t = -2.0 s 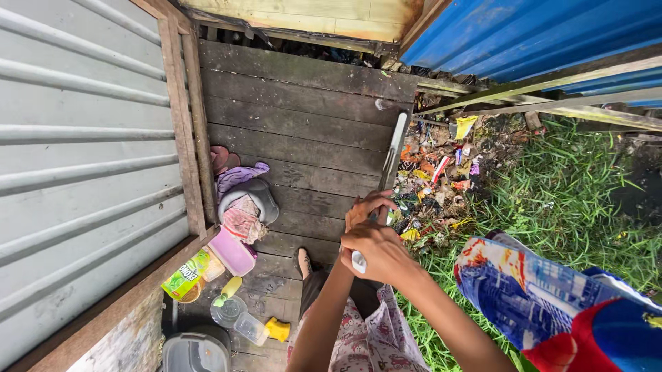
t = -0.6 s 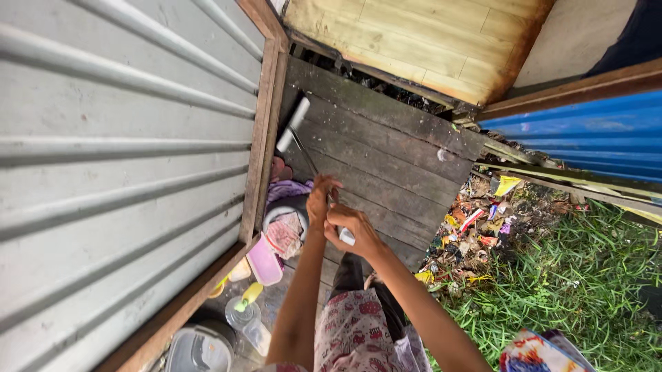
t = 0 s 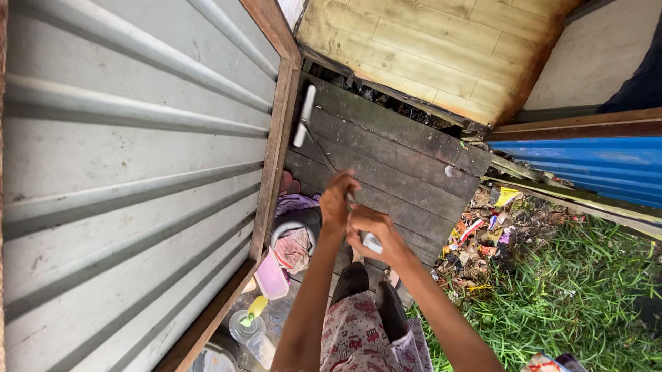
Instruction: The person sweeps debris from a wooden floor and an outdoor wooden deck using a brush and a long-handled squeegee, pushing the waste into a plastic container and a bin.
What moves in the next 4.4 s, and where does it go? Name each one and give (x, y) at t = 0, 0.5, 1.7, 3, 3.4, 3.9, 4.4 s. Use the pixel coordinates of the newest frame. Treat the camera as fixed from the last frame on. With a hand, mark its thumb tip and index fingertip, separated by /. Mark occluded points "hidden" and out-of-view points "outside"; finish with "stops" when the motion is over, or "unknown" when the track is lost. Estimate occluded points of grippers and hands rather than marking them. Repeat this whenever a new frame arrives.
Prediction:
long-handled broom with white head and black bristles: (329, 163) (413, 187) (395, 151) (421, 158) (440, 201) (511, 238) (507, 202)
left hand: (354, 190)/(358, 190) (412, 208)/(417, 209) (423, 176)/(422, 168) (433, 183)/(432, 183) (449, 229)/(443, 229) (496, 259)/(493, 254) (497, 233)/(504, 228)
right hand: (352, 234)/(361, 235) (369, 236)/(375, 233) (429, 215)/(448, 214) (414, 220)/(420, 217) (438, 299)/(447, 295) (455, 294)/(451, 284) (517, 272)/(527, 274)

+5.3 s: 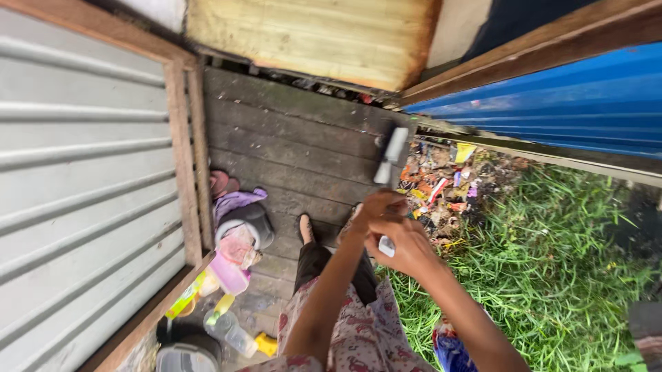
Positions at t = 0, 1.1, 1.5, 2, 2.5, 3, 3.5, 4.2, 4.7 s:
long-handled broom with white head and black bristles: (389, 184) (400, 196) (227, 162) (252, 151) (208, 146) (182, 149) outside outside outside
left hand: (397, 212)/(402, 207) (395, 215)/(395, 206) (274, 183)/(274, 177) (291, 166)/(288, 164) (263, 170)/(259, 175) (237, 167)/(234, 167) (216, 19)/(202, 33) outside outside
right hand: (369, 242)/(372, 233) (343, 248)/(346, 236) (249, 222)/(257, 221) (235, 204)/(240, 200) (215, 214)/(221, 212) (167, 221)/(174, 217) (165, 50)/(179, 64) outside outside

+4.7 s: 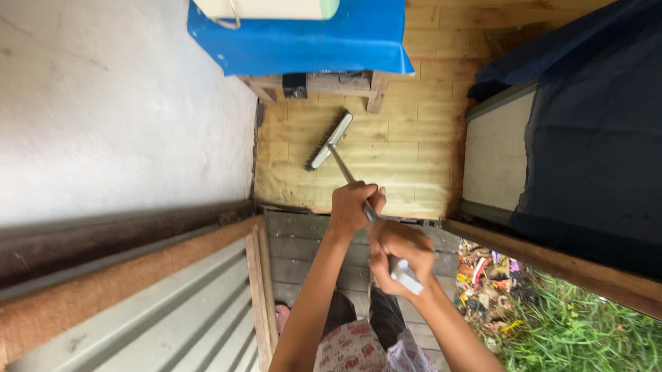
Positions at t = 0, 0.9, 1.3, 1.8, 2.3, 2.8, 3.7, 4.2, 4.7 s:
long-handled broom with white head and black bristles: (348, 176) (339, 188) (352, 197) (363, 188) (468, 208) (488, 206) (379, 218) (271, 196) (297, 204)
left hand: (383, 187)/(369, 198) (375, 204)/(366, 212) (381, 220)/(372, 226) (388, 211)/(380, 217) (500, 248)/(486, 251) (515, 256)/(501, 255) (426, 239)/(422, 237) (318, 213)/(314, 218) (337, 220)/(332, 224)
right hand: (376, 241)/(386, 254) (377, 271)/(376, 287) (365, 262)/(366, 270) (384, 258)/(387, 264) (564, 326)/(558, 347) (563, 288)/(548, 292) (424, 274)/(429, 289) (314, 253)/(323, 263) (309, 286)/(319, 292)

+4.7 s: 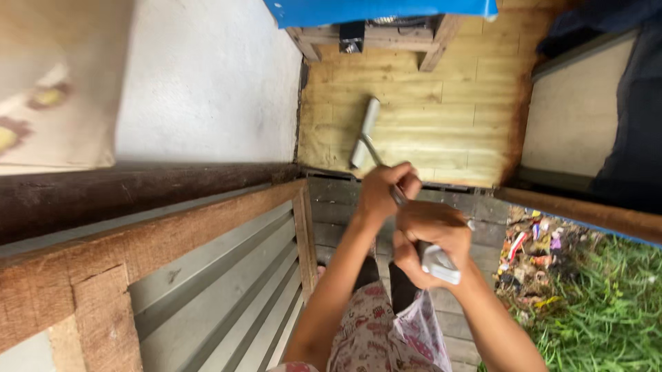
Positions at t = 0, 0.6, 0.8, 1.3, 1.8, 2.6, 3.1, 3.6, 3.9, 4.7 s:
long-handled broom with white head and black bristles: (378, 161) (473, 201) (487, 186) (558, 232) (572, 216) (591, 234) (611, 262) (577, 268) (515, 214) (387, 183)
left hand: (411, 182)/(405, 186) (486, 227)/(473, 230) (496, 216)/(487, 222) (561, 265)/(547, 264) (579, 253)/(557, 249) (594, 266)/(574, 266) (639, 313)/(612, 306) (607, 320)/(593, 314) (552, 252)/(536, 251) (419, 202)/(416, 206)
right hand: (404, 241)/(416, 247) (469, 284)/(484, 294) (518, 298)/(530, 313) (600, 329)/(610, 344) (619, 300)/(614, 317) (648, 322)/(641, 341) outside outside (611, 308)/(598, 313) (435, 246)/(446, 257)

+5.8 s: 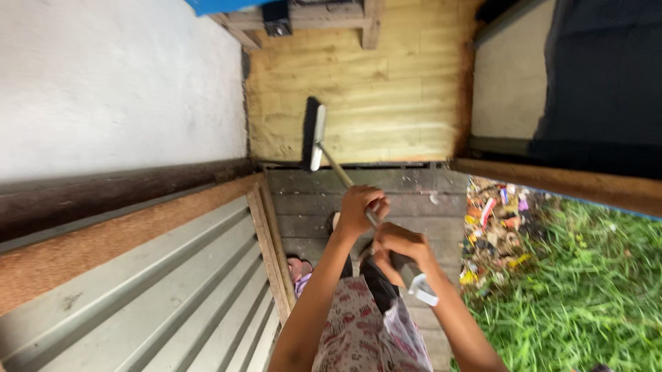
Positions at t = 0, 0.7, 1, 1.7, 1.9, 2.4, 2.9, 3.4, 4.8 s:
long-handled broom with white head and black bristles: (344, 179) (427, 196) (466, 226) (499, 235) (514, 255) (513, 250) (510, 252) (482, 246) (543, 264)
left hand: (390, 205)/(382, 206) (471, 226)/(461, 229) (502, 268)/(492, 265) (541, 279)/(524, 276) (557, 303)/(545, 297) (546, 291)/(540, 289) (541, 282)/(532, 281) (499, 266)/(492, 268) (527, 282)/(522, 274)
right hand: (382, 253)/(391, 257) (481, 282)/(490, 291) (525, 297)/(528, 313) (602, 315)/(597, 341) (628, 329)/(623, 359) (618, 312)/(612, 333) (574, 320)/(582, 332) (524, 315)/(535, 318) (496, 297)/(498, 289)

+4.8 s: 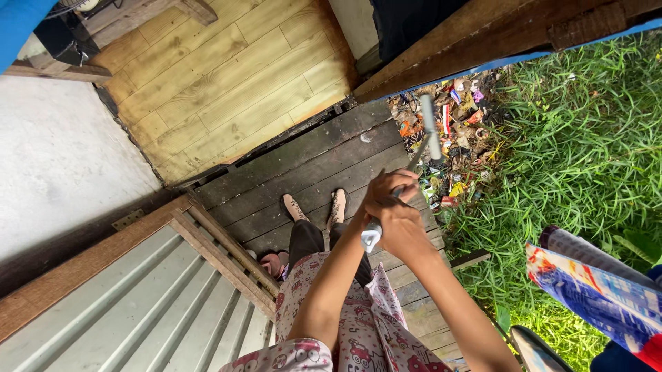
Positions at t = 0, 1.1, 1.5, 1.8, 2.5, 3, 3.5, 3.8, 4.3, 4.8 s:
long-handled broom with white head and black bristles: (413, 163) (295, 205) (218, 257) (227, 262) (286, 236) (376, 189) (358, 209) (394, 205) (289, 265) (303, 265)
left hand: (417, 185)/(409, 180) (325, 206)/(328, 205) (263, 246)/(261, 242) (268, 252)/(262, 249) (319, 242)/(316, 236) (388, 201)/(391, 196) (388, 215)/(393, 212) (399, 223)/(409, 214) (330, 261)/(325, 246) (339, 260)/(339, 254)
right hand: (369, 221)/(371, 211) (292, 268)/(293, 259) (244, 297)/(244, 292) (246, 301)/(246, 298) (304, 303)/(302, 296) (366, 254)/(367, 245) (400, 258)/(400, 254) (385, 256)/(387, 247) (333, 311)/(339, 310) (327, 309)/(325, 308)

